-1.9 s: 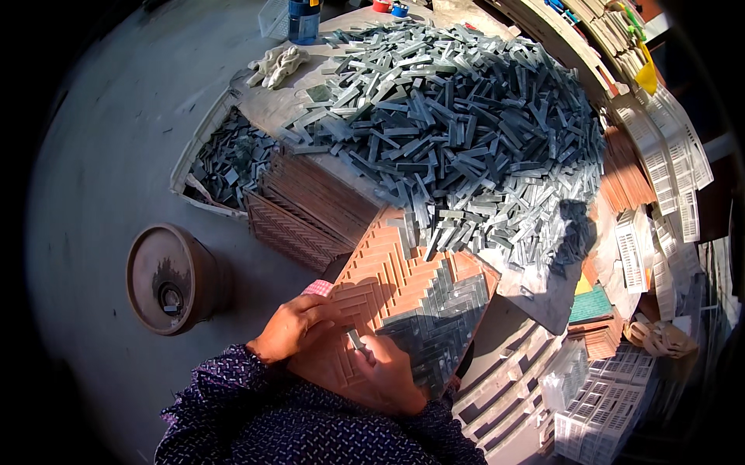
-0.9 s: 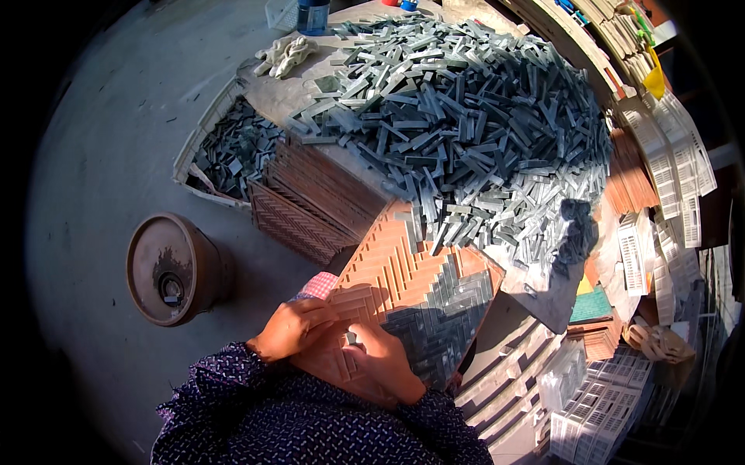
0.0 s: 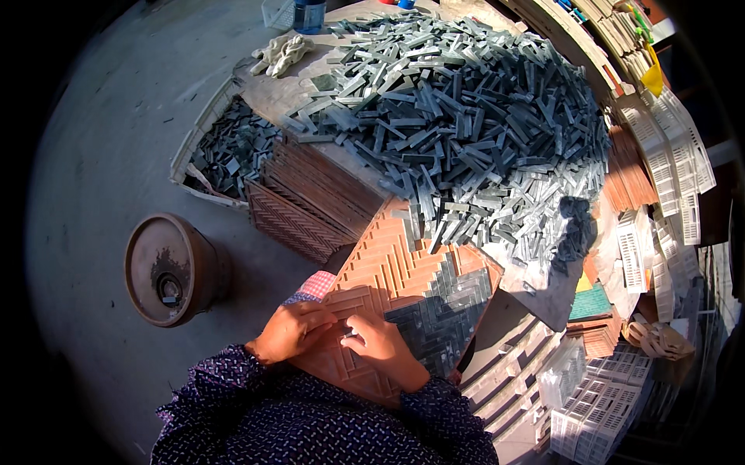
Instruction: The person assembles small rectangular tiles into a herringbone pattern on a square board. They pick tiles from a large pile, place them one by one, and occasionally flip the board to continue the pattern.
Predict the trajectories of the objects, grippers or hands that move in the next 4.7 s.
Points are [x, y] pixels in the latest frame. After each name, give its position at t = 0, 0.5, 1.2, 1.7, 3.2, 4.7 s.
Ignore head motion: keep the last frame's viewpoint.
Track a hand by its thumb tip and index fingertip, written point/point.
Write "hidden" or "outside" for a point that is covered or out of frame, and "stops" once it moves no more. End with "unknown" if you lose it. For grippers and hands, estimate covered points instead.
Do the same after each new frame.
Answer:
left hand: [326, 327]/[333, 319] [327, 330]/[332, 322] [328, 339]/[340, 330] [395, 223]/[402, 207] [319, 328]/[328, 318] [299, 327]/[299, 316]
right hand: [344, 339]/[351, 324] [355, 366]/[351, 340] [380, 314]/[387, 297] [405, 259]/[417, 249] [347, 327]/[344, 321] [340, 329]/[334, 319]

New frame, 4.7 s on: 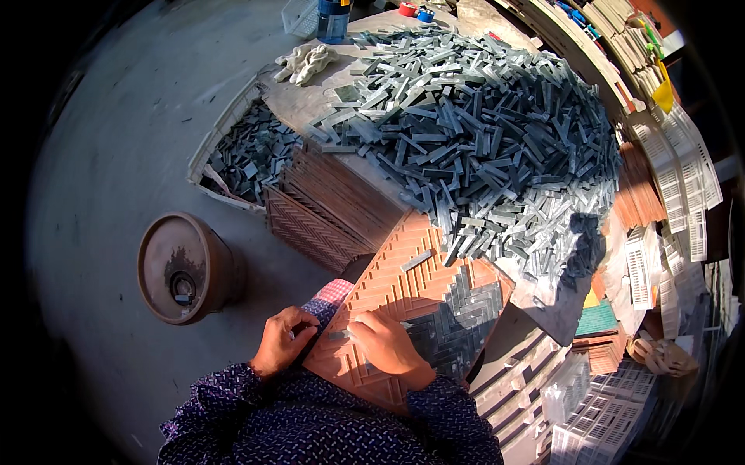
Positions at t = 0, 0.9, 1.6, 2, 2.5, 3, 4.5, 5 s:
small grey rectangular tile: [339, 336] [358, 331] stops
small grey rectangular tile: [417, 260] [399, 270] [367, 317] [358, 322] stops
small grey rectangular tile: hidden hidden hidden hidden [444, 220] [392, 284] [363, 315] [366, 314]
left hand: [314, 332]/[314, 321] [318, 323]/[321, 311] [346, 328]/[349, 313] [338, 331]/[342, 318] [337, 329]/[345, 319] [341, 296]/[347, 286] [345, 323]/[351, 310] [348, 320]/[354, 308]
right hand: [354, 336]/[350, 326] [410, 271]/[407, 258] [377, 308]/[376, 300] [416, 296]/[413, 292] [440, 226]/[452, 216] [401, 297]/[403, 283] [382, 328]/[385, 305] [372, 325]/[381, 312]

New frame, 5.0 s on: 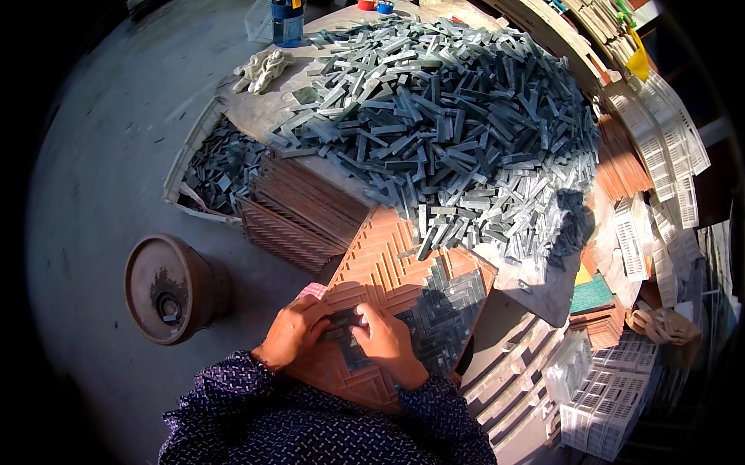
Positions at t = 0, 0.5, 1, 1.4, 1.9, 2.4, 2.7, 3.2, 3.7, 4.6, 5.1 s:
small grey rectangular tile: [409, 251] [403, 252] [368, 295] [341, 288] hidden hidden hidden hidden hidden hidden hidden
small grey rectangular tile: [426, 243] [426, 243] [426, 243] [426, 243] [432, 242] [422, 269] [374, 307] [362, 311] [360, 309] hidden hidden
small grey rectangular tile: hidden hidden hidden hidden hidden hidden [363, 251] [342, 306] [344, 304] hidden hidden
small grey rectangular tile: hidden hidden hidden hidden hidden hidden hidden hidden hidden [409, 201] [370, 300]
left hand: [326, 324]/[330, 312] [328, 321]/[330, 314] [327, 311]/[328, 301] [331, 303]/[332, 308] [316, 201]/[319, 197] [417, 235]/[402, 231] [361, 261]/[348, 250] [333, 316]/[332, 302] [330, 312]/[335, 299] [347, 351]/[358, 319] [361, 223]/[372, 205]
right hand: [351, 327]/[359, 313] [404, 263]/[405, 253] [377, 281]/[379, 278] [371, 292]/[369, 290] [418, 247]/[434, 239] [417, 281]/[429, 268] [361, 315]/[373, 297] [357, 321]/[363, 300] [358, 323]/[362, 300] [404, 214]/[416, 210] [371, 321]/[379, 307]

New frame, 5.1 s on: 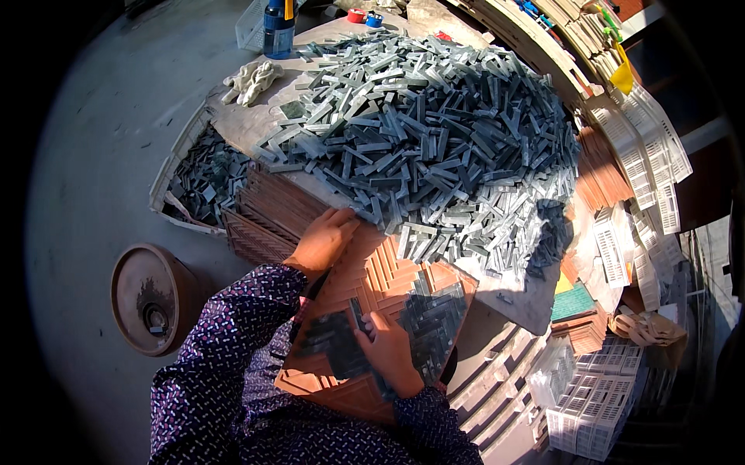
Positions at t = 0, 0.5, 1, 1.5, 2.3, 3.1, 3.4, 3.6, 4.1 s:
small grey rectangular tile: hidden hidden [344, 254] [331, 307] [335, 306] stops
small grey rectangular tile: [404, 242] [404, 242] [404, 242] [404, 242] [404, 242] [404, 242] [404, 238] [381, 276] [361, 299]
left hand: [348, 237]/[358, 219] [349, 223]/[360, 207] [322, 264]/[330, 250] [311, 311]/[316, 296] [321, 315]/[324, 301] [326, 313]/[327, 304] [328, 312]/[329, 302] [327, 313]/[327, 303] [308, 297]/[309, 291]
right hand: [357, 332]/[365, 318] [353, 321]/[360, 306] [353, 320]/[358, 311] [348, 322]/[350, 304] [349, 304]/[348, 294] [401, 266]/[404, 263] [398, 250]/[407, 249] [380, 280]/[381, 282] [360, 302]/[359, 290]

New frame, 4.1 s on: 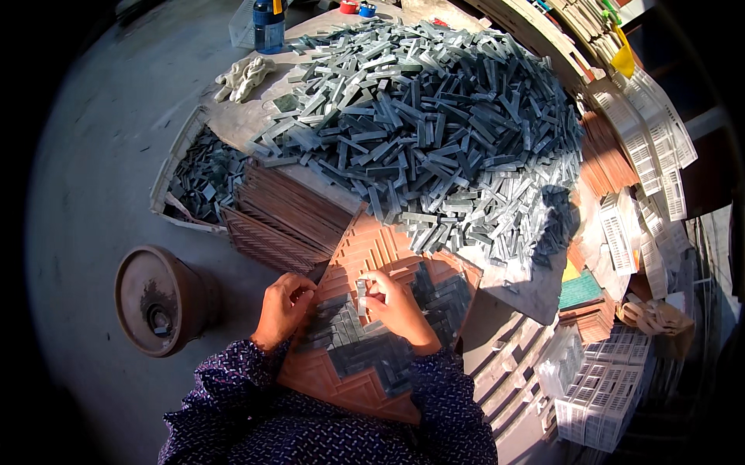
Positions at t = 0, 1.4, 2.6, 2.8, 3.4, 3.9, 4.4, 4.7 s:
small grey rectangular tile: hidden [421, 239] [365, 296] [368, 297] [366, 296] hidden hidden hidden
left hand: [309, 293]/[311, 287] [364, 351]/[377, 321] [327, 298]/[329, 286] [328, 301]/[331, 289] [334, 299]/[340, 284] [337, 292]/[343, 280] [362, 330]/[373, 294] [369, 315]/[379, 278]
right hand: [362, 296]/[361, 285] [416, 244]/[429, 241] [365, 305]/[374, 299] [368, 304]/[376, 301] [368, 302]/[370, 294] [367, 294]/[371, 287] [404, 260]/[414, 251] [424, 229]/[431, 217]

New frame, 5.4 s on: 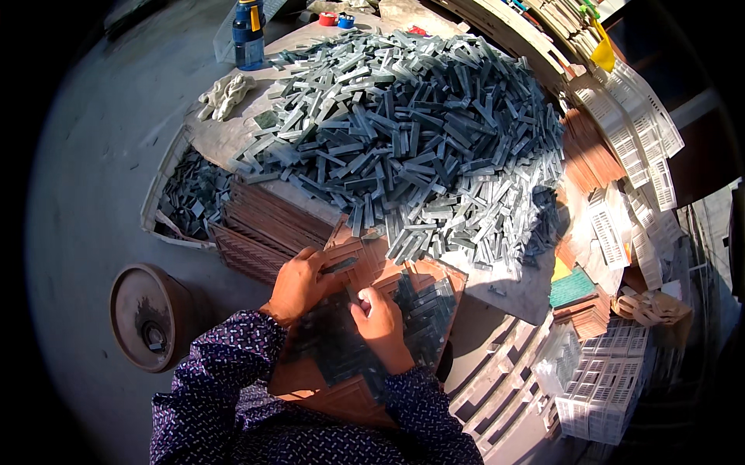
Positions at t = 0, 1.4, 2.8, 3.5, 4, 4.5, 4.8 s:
small grey rectangular tile: [339, 266] [328, 290] stops
small grey rectangular tile: [398, 244] [398, 246] [375, 313] [386, 308] hidden hidden hidden
small grey rectangular tile: hidden hidden [398, 244] [398, 246] [388, 288] [369, 316] [369, 316]
left hand: [329, 279]/[325, 266] [265, 292]/[269, 282] [316, 321]/[322, 315] [360, 331]/[371, 312] [371, 321]/[376, 306] [336, 338]/[341, 330] [345, 339]/[352, 332]
right hand: [352, 304]/[361, 297] [400, 257]/[408, 238] [390, 307]/[388, 302] [398, 257]/[405, 249] [395, 295]/[399, 286] [376, 325]/[376, 316] [377, 321]/[378, 311]

